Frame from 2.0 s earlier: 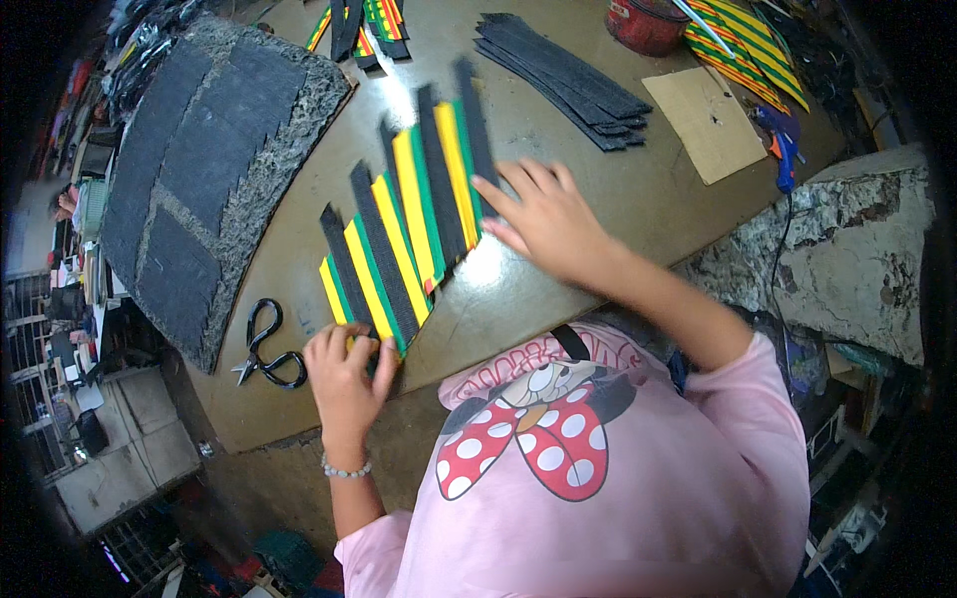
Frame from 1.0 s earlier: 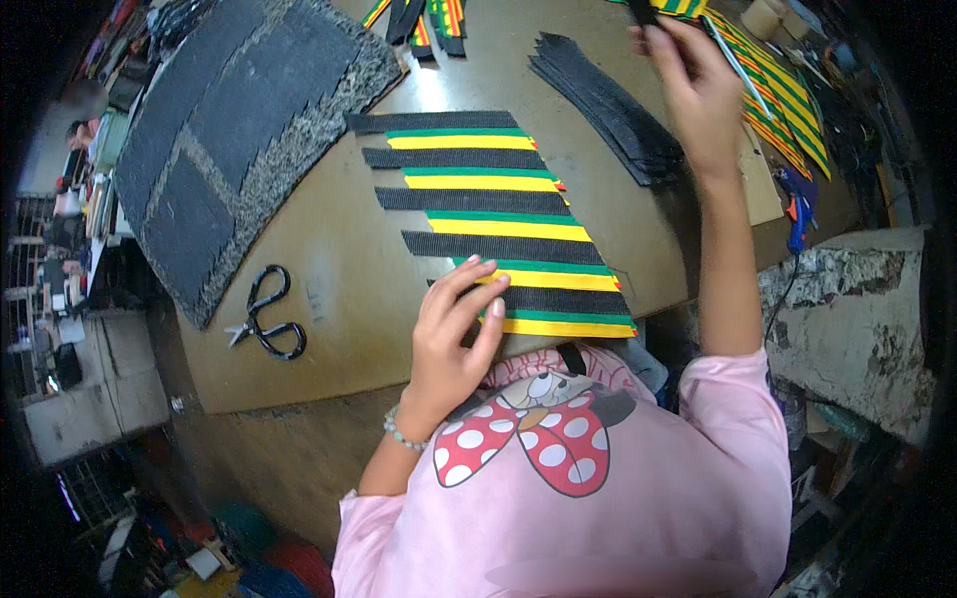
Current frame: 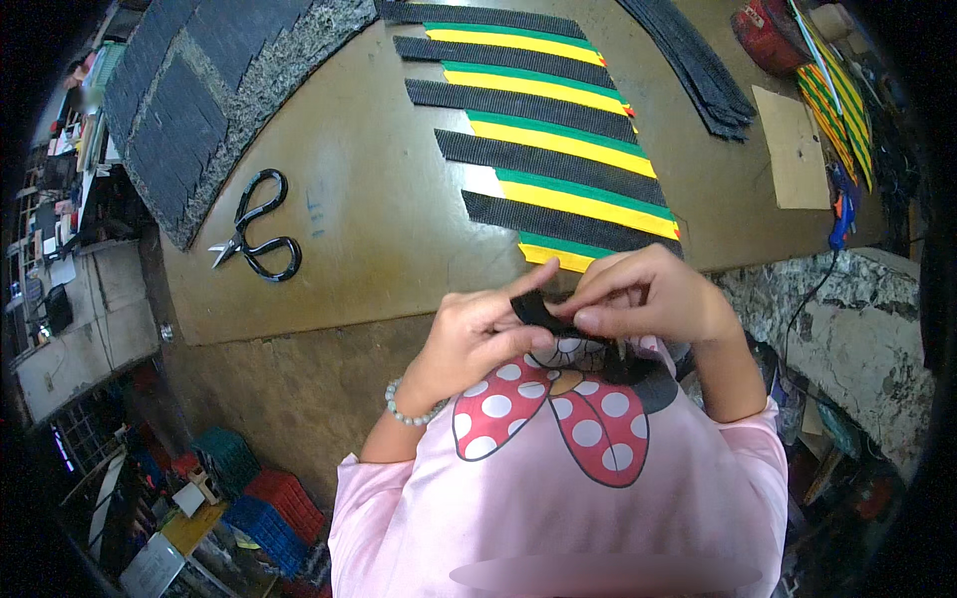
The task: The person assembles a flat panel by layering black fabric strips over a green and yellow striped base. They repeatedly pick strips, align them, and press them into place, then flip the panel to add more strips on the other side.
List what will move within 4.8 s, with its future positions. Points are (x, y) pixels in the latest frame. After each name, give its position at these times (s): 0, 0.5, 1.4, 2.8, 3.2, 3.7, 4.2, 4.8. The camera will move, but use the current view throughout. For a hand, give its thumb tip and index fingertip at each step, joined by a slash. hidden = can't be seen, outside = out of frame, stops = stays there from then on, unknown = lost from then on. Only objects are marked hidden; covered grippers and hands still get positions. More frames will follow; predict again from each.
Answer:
black fabric strip: (583, 329) (869, 269) (592, 257) (595, 262) (595, 262) (612, 240) (616, 238) (620, 239)
black fabric strip: (546, 315) (351, 160) stops
left hand: (544, 344)/(543, 264) (312, 227)/(302, 204) (517, 251)/(501, 250) (520, 258)/(534, 238) (524, 266)/(555, 242) (545, 275)/(554, 227) (555, 284)/(587, 233) (609, 297)/(627, 231)
right hand: (579, 327)/(568, 312) (845, 223)/(840, 179) (579, 252)/(594, 254) (576, 259)/(596, 260) (573, 251)/(595, 249) (650, 236)/(673, 242) (644, 237)/(672, 238) (651, 236)/(678, 236)

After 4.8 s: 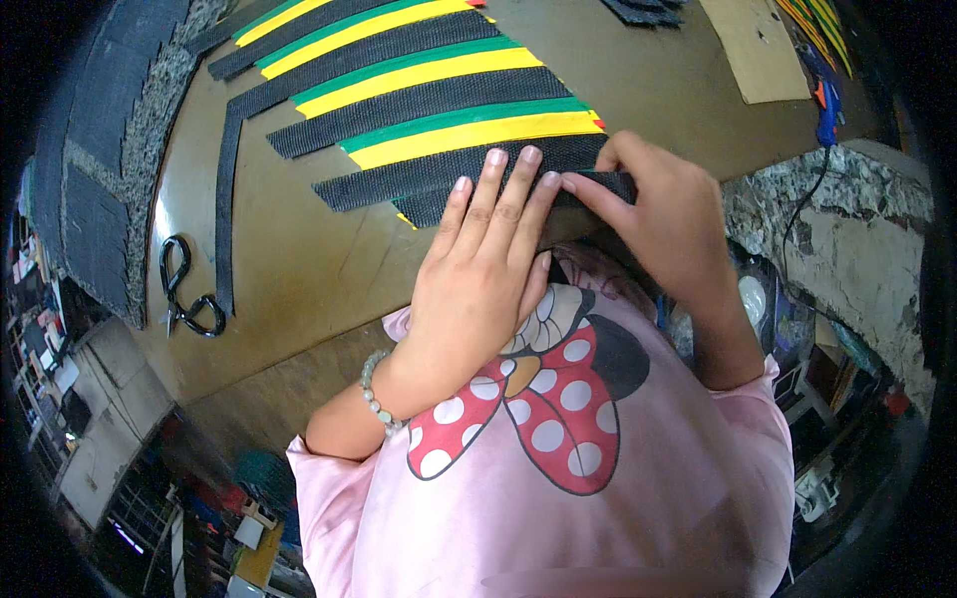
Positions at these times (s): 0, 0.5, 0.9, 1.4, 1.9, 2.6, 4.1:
black fabric strip: (531, 191) (552, 193) (552, 195) (539, 181) (532, 242) stops
black fabric strip: (226, 202) (226, 202) (226, 202) (226, 202) (232, 199) (670, 224) (452, 176)
left hand: (543, 259)/(544, 174) (549, 276)/(545, 180) (541, 271)/(545, 180) (475, 253)/(458, 191) (244, 209)/(223, 198) (442, 236)/(431, 189) (385, 198)/(361, 175)
right hand: (577, 174)/(617, 164) (622, 172)/(651, 176) (616, 178)/(649, 176) (561, 236)/(570, 176) (586, 157)/(577, 126) (724, 139)/(663, 134) (421, 186)/(457, 176)

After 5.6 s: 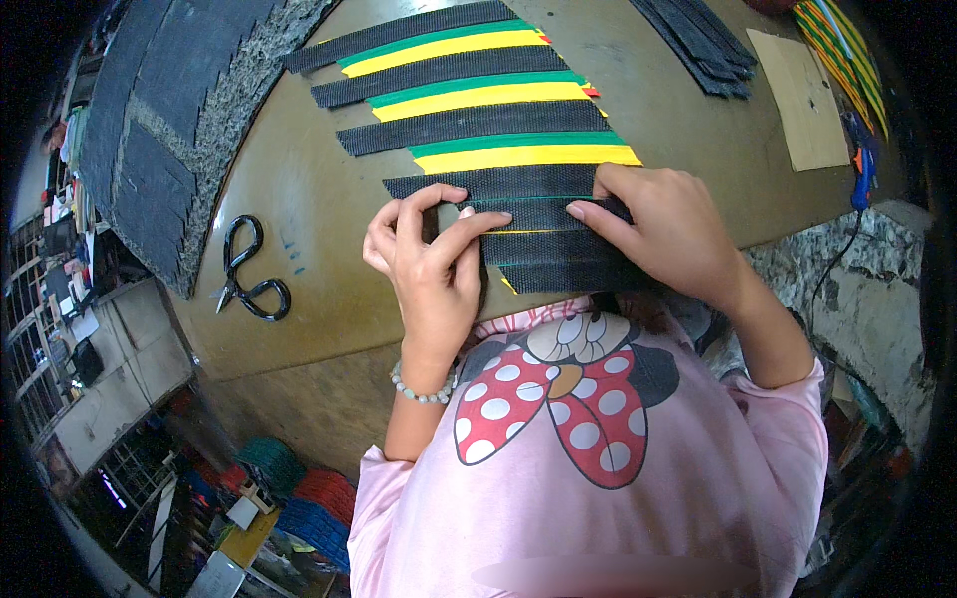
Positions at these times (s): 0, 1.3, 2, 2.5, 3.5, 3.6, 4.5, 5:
black fabric strip: (561, 215) (594, 210) (603, 210) (605, 211) (546, 263) stops
black fabric strip: hidden hidden hidden hidden outside outside (837, 79) (736, 222)
black fabric strip: hidden hidden hidden hidden hidden outside (642, 26) (658, 21)
black fabric strip: hidden hidden hidden hidden hidden outside (630, 22) (665, 31)
left hand: (472, 235)/(499, 221) (576, 275)/(562, 202) (569, 271)/(573, 208) unknown
right hand: (577, 210)/(615, 206) (635, 214)/(665, 206) (644, 210)/(670, 213) (664, 208)/(681, 210) outside outside (883, 120)/(876, 119) (758, 234)/(750, 206)

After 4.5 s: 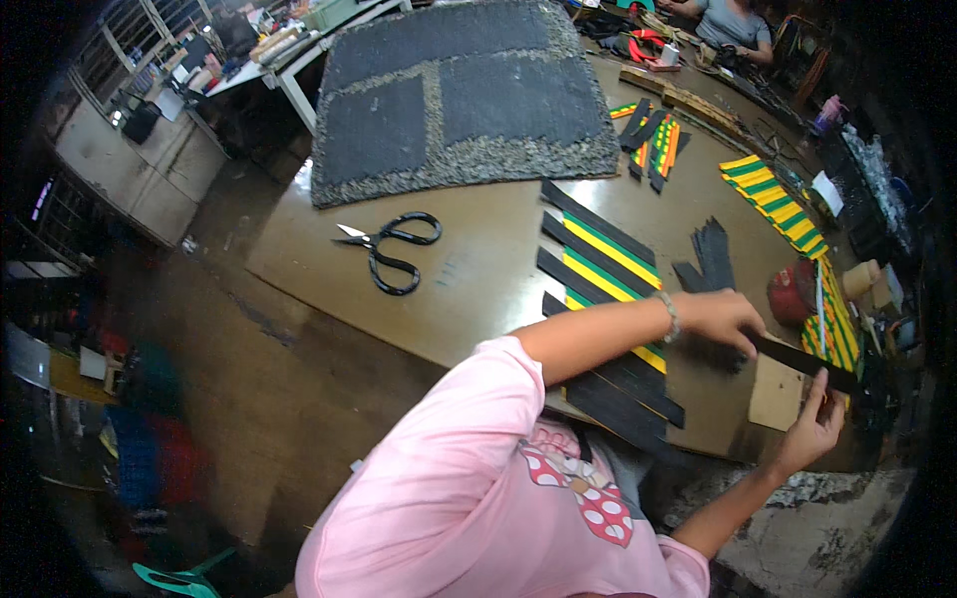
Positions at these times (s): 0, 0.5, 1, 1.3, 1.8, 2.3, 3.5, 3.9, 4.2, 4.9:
green, yellow and black striped panel: (606, 306) (606, 306) (581, 339) (575, 351) stops
black fabric strip: (800, 360) (706, 405) (610, 356) (591, 349) stops
black fabric strip: (703, 299) (715, 314) stops
left hand: (744, 361)/(747, 344) (709, 376)/(708, 378) (552, 358)/(554, 338) (542, 363)/(545, 342) (538, 357)/(542, 333) (546, 342)/(547, 314) (537, 356)/(549, 339) (539, 357)/(548, 338) (539, 357)/(548, 339) (540, 348)/(549, 332)
right hand: (822, 382)/(818, 384) (714, 419)/(714, 408) (601, 347)/(607, 357) (579, 347)/(589, 357) (578, 349)/(591, 360) (574, 350)/(587, 358) (599, 362)/(614, 371) stops

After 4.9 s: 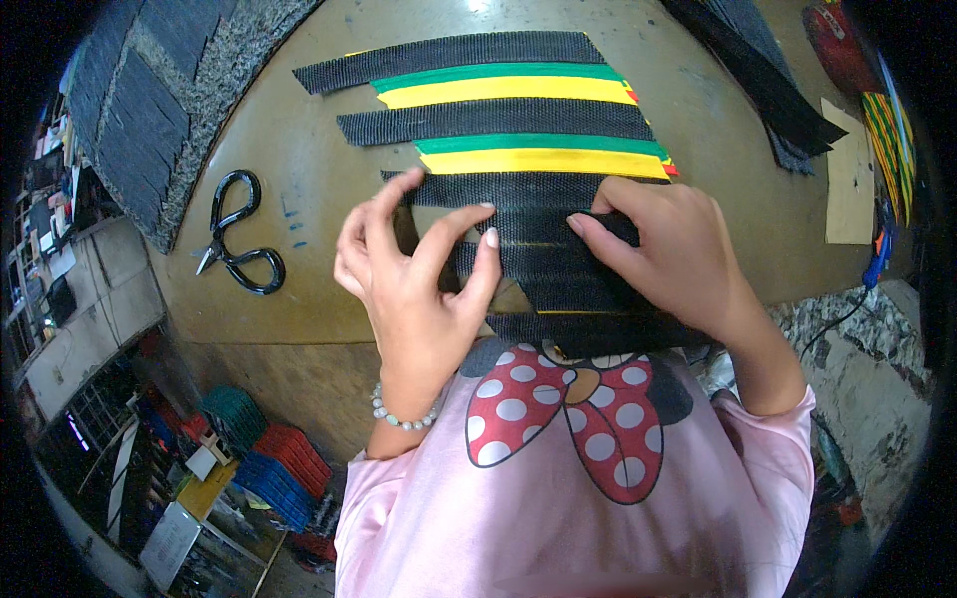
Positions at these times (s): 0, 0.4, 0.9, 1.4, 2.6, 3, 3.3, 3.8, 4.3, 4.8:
black fabric strip: (565, 229) (580, 231) (596, 228) (604, 222) (608, 223) (615, 218) (607, 218) stops
black fabric strip: (760, 73) (760, 73) (760, 73) (760, 73) (760, 73) (760, 73) (743, 64) (736, 144) (868, 215) (797, 236)
black fabric strip: (757, 81) (757, 81) (757, 81) (757, 81) (757, 81) (757, 81) (740, 68) (693, 110) (319, 176) (280, 235)
left hand: (482, 242)/(481, 213) (569, 284)/(553, 196) (558, 288)/(580, 217) (589, 275)/(587, 189) (621, 290)/(641, 216) (597, 279)/(589, 195) (569, 288)/(565, 201) (732, 128)/(711, 104) (259, 204)/(266, 185) (471, 207)/(381, 151)
right hand: (583, 224)/(613, 220) (605, 227)/(641, 226) (640, 224)/(665, 227) (628, 223)/(660, 221) (675, 221)/(694, 217) (648, 270)/(658, 223) (758, 88)/(767, 54) (783, 180)/(779, 134) unknown

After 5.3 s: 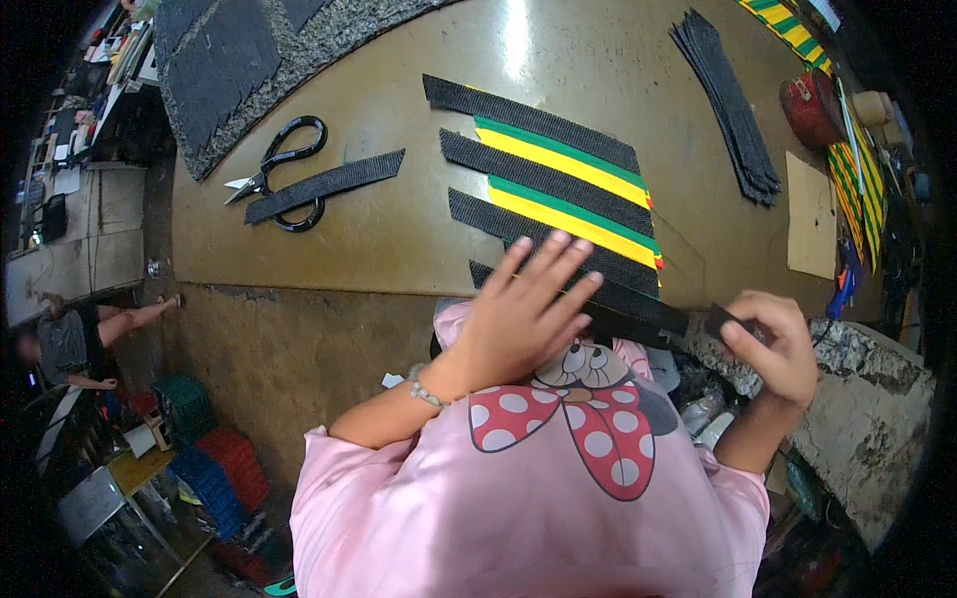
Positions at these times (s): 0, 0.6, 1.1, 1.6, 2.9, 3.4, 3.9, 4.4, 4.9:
black fabric strip: (616, 300) (580, 307) stops
black fabric strip: (601, 269) (568, 277) stops
black fabric strip: (727, 324) (549, 233) (545, 233) (550, 233) (566, 239) (570, 243) (581, 250) (586, 254) (600, 259)
left hand: (576, 322)/(592, 273) (491, 237)/(489, 215) (491, 238)/(487, 216) (493, 229)/(482, 208) (489, 231)/(515, 210) (503, 241)/(519, 203) (553, 305)/(559, 230) (550, 293)/(569, 243) (580, 313)/(598, 252)
right hand: (725, 329)/(725, 320) (518, 216)/(533, 224) (516, 215)/(534, 223) (515, 212)/(534, 218) (579, 246)/(598, 254) (572, 245)/(595, 251) (614, 262)/(638, 271) (612, 261)/(634, 273) (636, 276)/(654, 287)

